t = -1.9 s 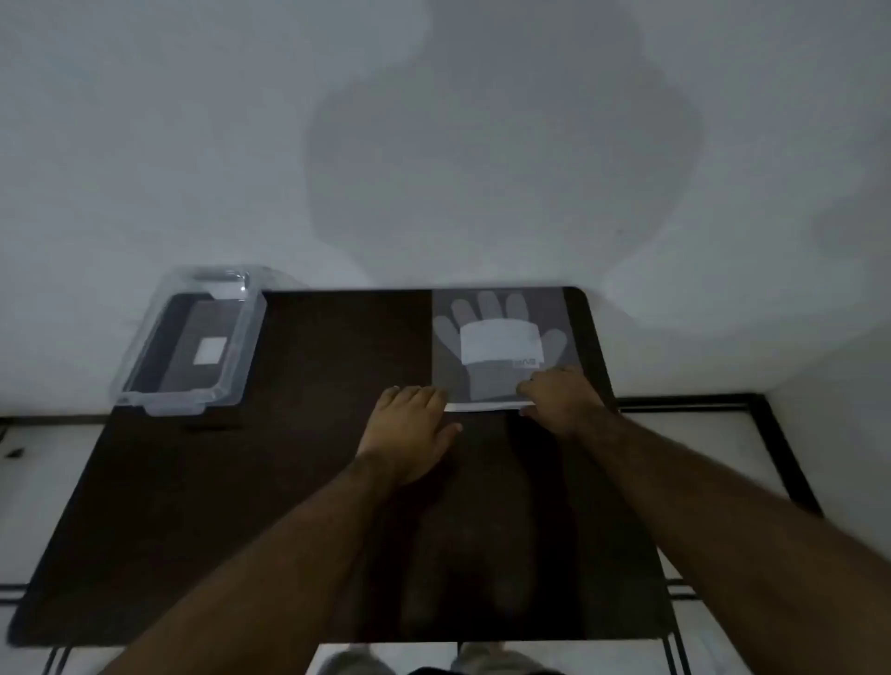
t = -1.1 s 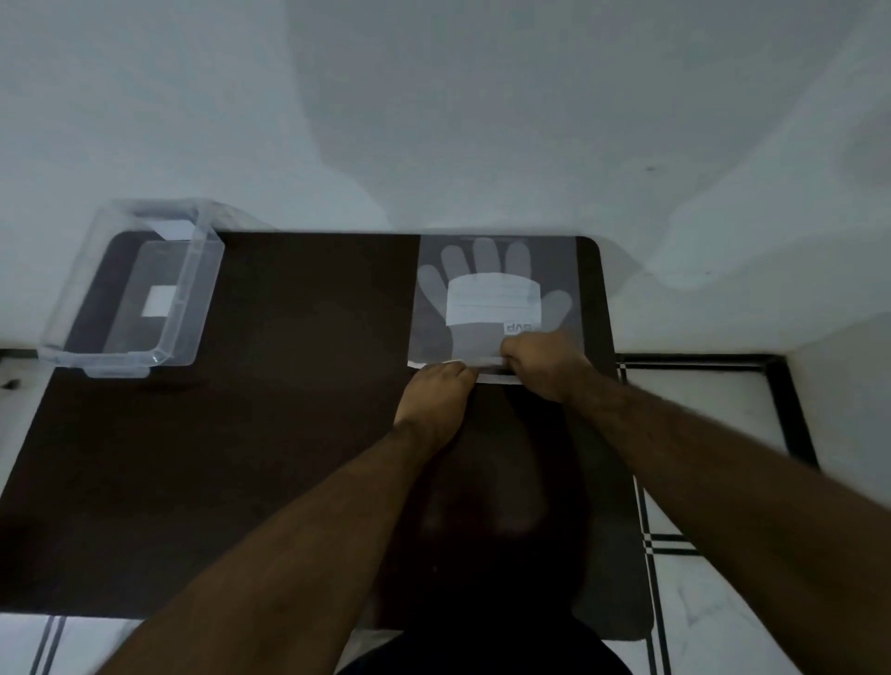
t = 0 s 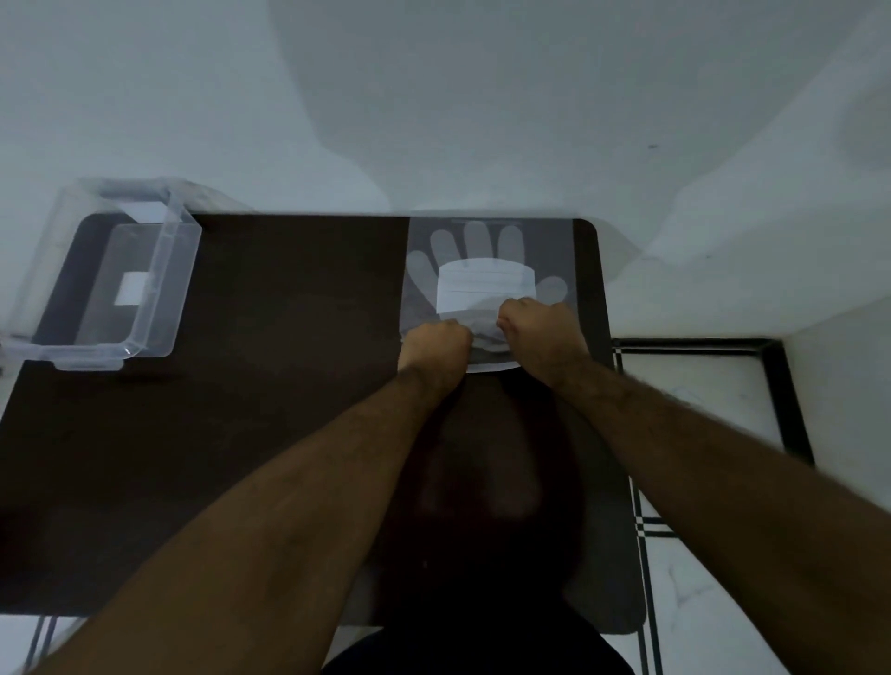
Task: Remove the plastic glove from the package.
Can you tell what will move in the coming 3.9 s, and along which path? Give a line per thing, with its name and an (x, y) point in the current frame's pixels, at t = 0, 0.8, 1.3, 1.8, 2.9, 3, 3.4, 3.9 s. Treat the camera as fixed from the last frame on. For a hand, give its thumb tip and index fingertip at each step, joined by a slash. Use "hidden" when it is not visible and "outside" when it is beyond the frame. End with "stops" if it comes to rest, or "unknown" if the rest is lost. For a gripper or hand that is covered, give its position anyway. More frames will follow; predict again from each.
clear plastic glove: (482, 290) (468, 330) (481, 448) (467, 478) (469, 480) (467, 482) (467, 475) (467, 470)
left hand: (459, 342)/(454, 349) (464, 390)/(463, 385) (436, 543)/(436, 535) (411, 588)/(415, 577) (382, 546)/(392, 539) (393, 539)/(401, 535) (427, 529)/(427, 519) (425, 533)/(425, 522)
right hand: (500, 328)/(514, 329) (473, 309)/(478, 296) (470, 342)/(478, 298) (449, 512)/(455, 486) (416, 546)/(418, 552) (422, 539)/(423, 547) (427, 531)/(436, 528) (445, 524)/(455, 512)

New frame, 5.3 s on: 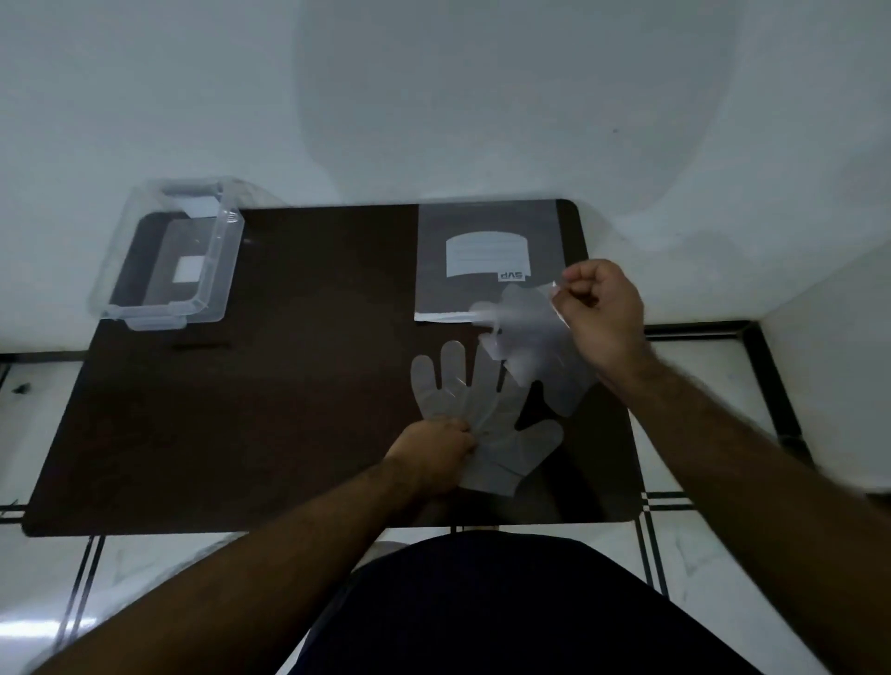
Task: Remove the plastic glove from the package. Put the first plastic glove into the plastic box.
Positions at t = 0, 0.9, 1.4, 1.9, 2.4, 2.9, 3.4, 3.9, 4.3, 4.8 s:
clear plastic glove: (536, 341) (529, 249) (292, 207) (128, 146) (52, 49) (59, 92) (152, 210) (181, 248) (186, 258) (189, 261)
left hand: (470, 456)/(473, 447) (456, 203)/(462, 168) (192, 178)/(190, 176) (34, 110)/(29, 98) outside (24, 150)/(11, 150) (112, 248)/(120, 245) (144, 293)/(148, 269) (157, 292)/(173, 281) (153, 292)/(169, 272)
right hand: (555, 293)/(565, 277) (452, 168)/(455, 109) (275, 159)/(263, 141) (106, 105)/(111, 100) outside (71, 129)/(85, 132) (162, 254)/(167, 256) (191, 290)/(195, 284) (191, 305)/(204, 298) (192, 304)/(198, 297)

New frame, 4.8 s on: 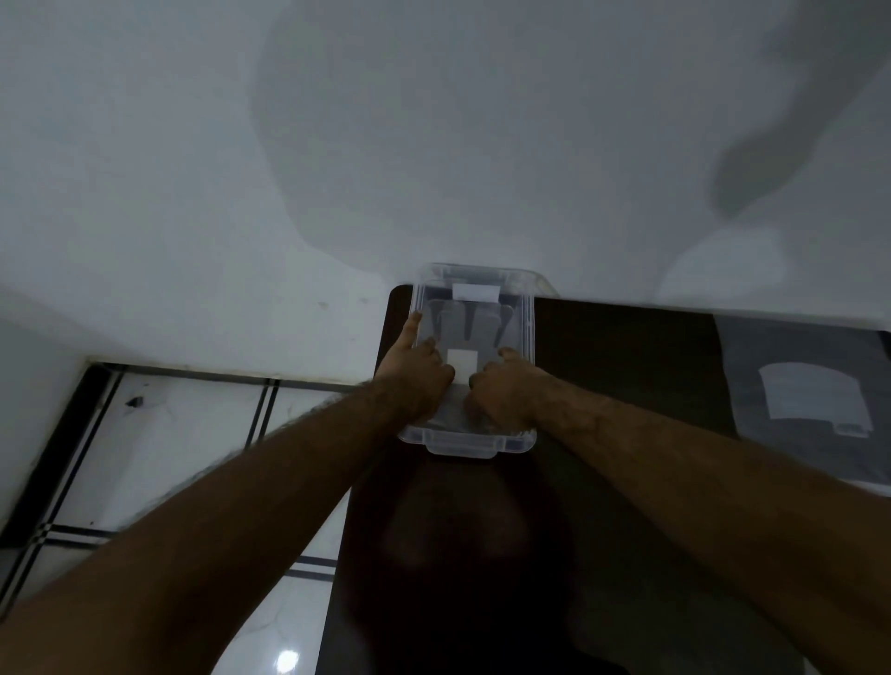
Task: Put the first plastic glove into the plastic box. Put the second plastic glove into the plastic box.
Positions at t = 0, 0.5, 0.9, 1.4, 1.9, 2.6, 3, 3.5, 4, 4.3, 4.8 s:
clear plastic glove: (839, 609) (839, 609) (839, 609) (839, 609) (839, 609) (850, 658) (742, 550) (517, 328) (475, 212) (484, 250) (473, 305)
left hand: (433, 398)/(440, 369) (428, 377)/(438, 334) (427, 391)/(422, 371) (555, 509)/(549, 491) outside outside (764, 549)/(784, 560) (478, 282)/(486, 285) (403, 170)/(411, 178) (405, 273)/(411, 270) (425, 354)/(426, 351)
right hand: (484, 421)/(477, 406) (490, 419)/(476, 402) (498, 416)/(490, 399) (642, 514)/(619, 499) outside outside outside (617, 302)/(588, 294) (541, 201)/(529, 188) (514, 312)/(504, 306) (491, 367)/(497, 375)

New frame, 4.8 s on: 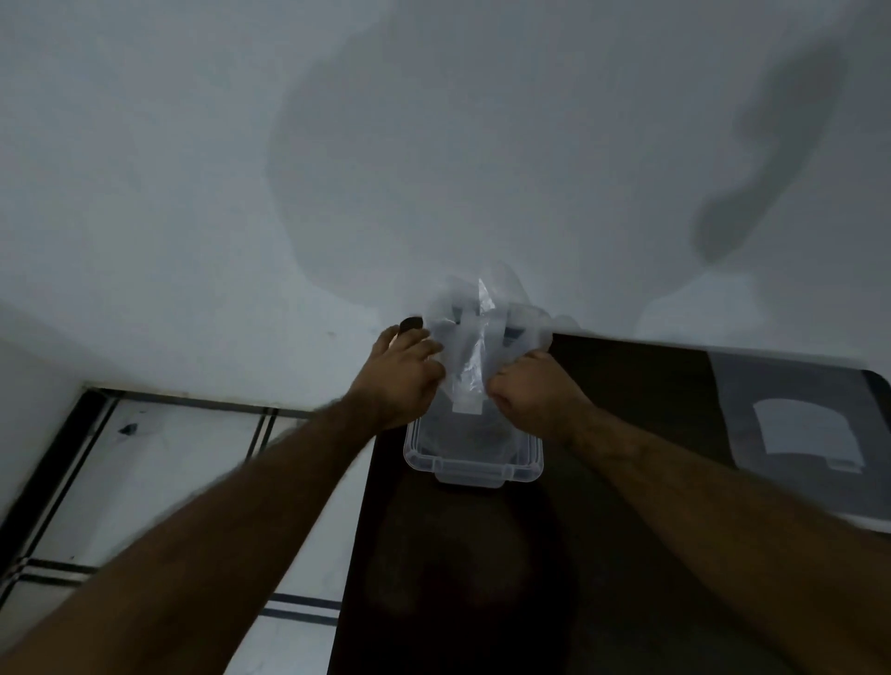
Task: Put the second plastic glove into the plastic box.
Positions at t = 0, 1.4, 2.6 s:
clear plastic glove: (480, 337) (475, 389) (476, 389)
left hand: (437, 382)/(438, 380) (438, 435)/(447, 419) (444, 393)/(441, 384)
right hand: (500, 396)/(506, 403) (475, 435)/(475, 417) (485, 438)/(477, 415)

